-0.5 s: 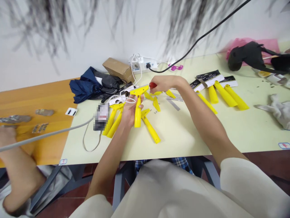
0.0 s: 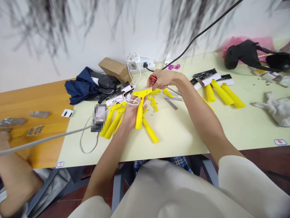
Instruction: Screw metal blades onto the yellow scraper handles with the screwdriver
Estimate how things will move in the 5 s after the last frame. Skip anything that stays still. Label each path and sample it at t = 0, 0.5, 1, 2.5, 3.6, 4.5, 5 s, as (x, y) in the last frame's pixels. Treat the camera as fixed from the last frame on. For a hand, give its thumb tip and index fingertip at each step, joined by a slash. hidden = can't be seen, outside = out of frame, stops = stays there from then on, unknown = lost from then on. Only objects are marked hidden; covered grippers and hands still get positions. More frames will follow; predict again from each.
yellow scraper handle: (140, 107) (140, 107) (139, 106) (136, 105) (138, 106) (119, 99) (120, 99)
red-handled screwdriver: (154, 79) (155, 79) (155, 80) (149, 91) (152, 81) (133, 108) (128, 107)
left hand: (142, 100)/(138, 98) (143, 99)/(138, 98) (140, 98)/(136, 97) (137, 97)/(133, 96) (139, 98)/(134, 95) (116, 90)/(112, 88) (118, 90)/(115, 86)
right hand: (152, 92)/(149, 90) (149, 91)/(149, 90) (149, 95)/(151, 91) (151, 97)/(151, 95) (145, 93)/(152, 91) (134, 110)/(132, 110) (128, 110)/(124, 107)

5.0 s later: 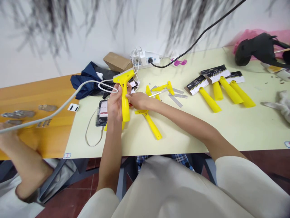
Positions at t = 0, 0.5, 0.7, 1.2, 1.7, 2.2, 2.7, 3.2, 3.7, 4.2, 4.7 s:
yellow scraper handle: (125, 94) (130, 95) (137, 99) (158, 108) (153, 112) (152, 114) (153, 112) (154, 115) (152, 113) (143, 106) (145, 106)
red-handled screwdriver: (132, 103) (145, 96) (152, 92) (182, 84) (159, 89) (157, 90) (162, 86) (169, 87) (185, 69) (184, 76) (169, 87)
metal scraper blade: (123, 73) (128, 73) (136, 77) (160, 85) hidden hidden hidden hidden (154, 93) hidden hidden
left hand: (123, 85)/(120, 81) (129, 87)/(125, 84) (136, 88)/(133, 88) (162, 99)/(161, 96) (157, 98)/(166, 99) (157, 99)/(163, 102) (155, 99)/(163, 98) (155, 102)/(158, 96) (153, 99)/(150, 94) (143, 89)/(137, 91) (144, 91)/(144, 89)

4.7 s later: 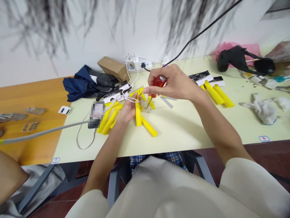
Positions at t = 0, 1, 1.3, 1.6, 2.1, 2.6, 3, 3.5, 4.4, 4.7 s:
yellow scraper handle: (138, 108) (140, 109) (142, 110) (143, 111) (143, 111) (143, 111) (143, 111) (143, 112) (140, 114) (140, 114)
red-handled screwdriver: (156, 88) (159, 89) (176, 75) (175, 73) (174, 74) (173, 75) (172, 77) (159, 77) (137, 77) (136, 79)
left hand: (137, 93)/(137, 91) (141, 94)/(139, 94) (145, 97)/(143, 98) (147, 99)/(144, 100) (147, 99)/(145, 100) (147, 99)/(145, 100) (148, 99)/(145, 101) (149, 100)/(146, 101) (143, 99)/(139, 101) (143, 99)/(140, 101)
right hand: (142, 93)/(153, 90) (145, 96)/(155, 91) (159, 71)/(174, 74) (158, 70)/(174, 70) (156, 72)/(173, 71) (156, 73)/(172, 73) (155, 76)/(170, 75) unknown

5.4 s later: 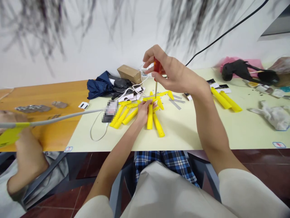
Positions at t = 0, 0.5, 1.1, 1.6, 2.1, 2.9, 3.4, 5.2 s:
yellow scraper handle: (150, 113) (149, 112) (147, 112) (148, 111) (148, 112) (148, 112) (149, 112) (144, 109)
left hand: (153, 99)/(150, 102) (152, 98)/(149, 100) (150, 98)/(147, 100) (150, 97)/(147, 100) (149, 98)/(147, 99) (150, 98)/(147, 98) (151, 99)/(149, 98) (143, 96)/(140, 96)
right hand: (147, 78)/(146, 67) (148, 75)/(144, 61) (148, 74)/(144, 60) (148, 78)/(145, 64) (147, 77)/(148, 65) (145, 80)/(142, 66) (148, 80)/(146, 69) unknown

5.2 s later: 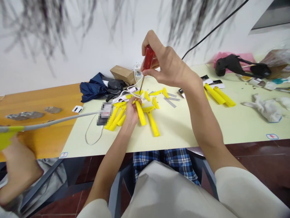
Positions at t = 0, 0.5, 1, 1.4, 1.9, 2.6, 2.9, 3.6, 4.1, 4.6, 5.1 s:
yellow scraper handle: (139, 109) (140, 110) (143, 112) (142, 110) (157, 77) (165, 57) (176, 62) (160, 65) (150, 88) (150, 98) (148, 101)
red-handled screwdriver: hidden (147, 64) (147, 78) (147, 85) (188, 38) (203, 17) (207, 23) (187, 29) (166, 57) (156, 76) (154, 72)
metal scraper blade: hidden hidden hidden hidden (160, 48) (169, 24) (179, 30) (160, 37) (151, 67) hidden hidden
black and white cardboard sleeve: hidden hidden hidden hidden (131, 93) (134, 99) (170, 110) (158, 96) (152, 91) (149, 91) (146, 90)
left hand: (136, 96)/(134, 96) (138, 96)/(137, 97) (140, 94)/(141, 95) (132, 89)/(139, 91) (129, 90)/(131, 92) (143, 107)/(133, 91) (173, 122)/(166, 97) (168, 106)/(149, 86) (165, 101)/(140, 83) (164, 101)/(135, 84) (158, 95)/(132, 82)

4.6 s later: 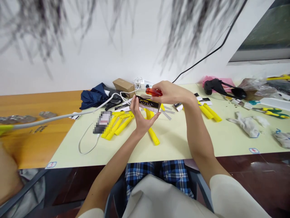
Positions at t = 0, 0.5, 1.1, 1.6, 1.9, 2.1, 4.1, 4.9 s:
yellow scraper handle: (148, 110) (147, 113) (151, 115) (155, 115) (158, 113) (162, 112) (186, 115) (186, 115)
red-handled screwdriver: (155, 93) (154, 90) (158, 89) (162, 89) (165, 87) (170, 87) (163, 124) (155, 119)
black and white cardboard sleeve: (148, 104) (145, 103) (149, 103) (155, 101) (157, 100) (161, 100) (184, 105) (184, 105)
left hand: (161, 113)/(136, 97) (155, 108)/(133, 95) (153, 106)/(148, 104) (155, 107)/(153, 106) (157, 109)/(158, 108) (158, 110)/(161, 109) (166, 190)/(163, 195) (147, 114)/(147, 115)
right hand: (153, 100)/(160, 97) (151, 98)/(159, 95) (153, 95)/(165, 94) (160, 97)/(168, 93) (162, 96)/(171, 91) (167, 95)/(175, 92) (158, 125)/(164, 118) (154, 116)/(155, 115)

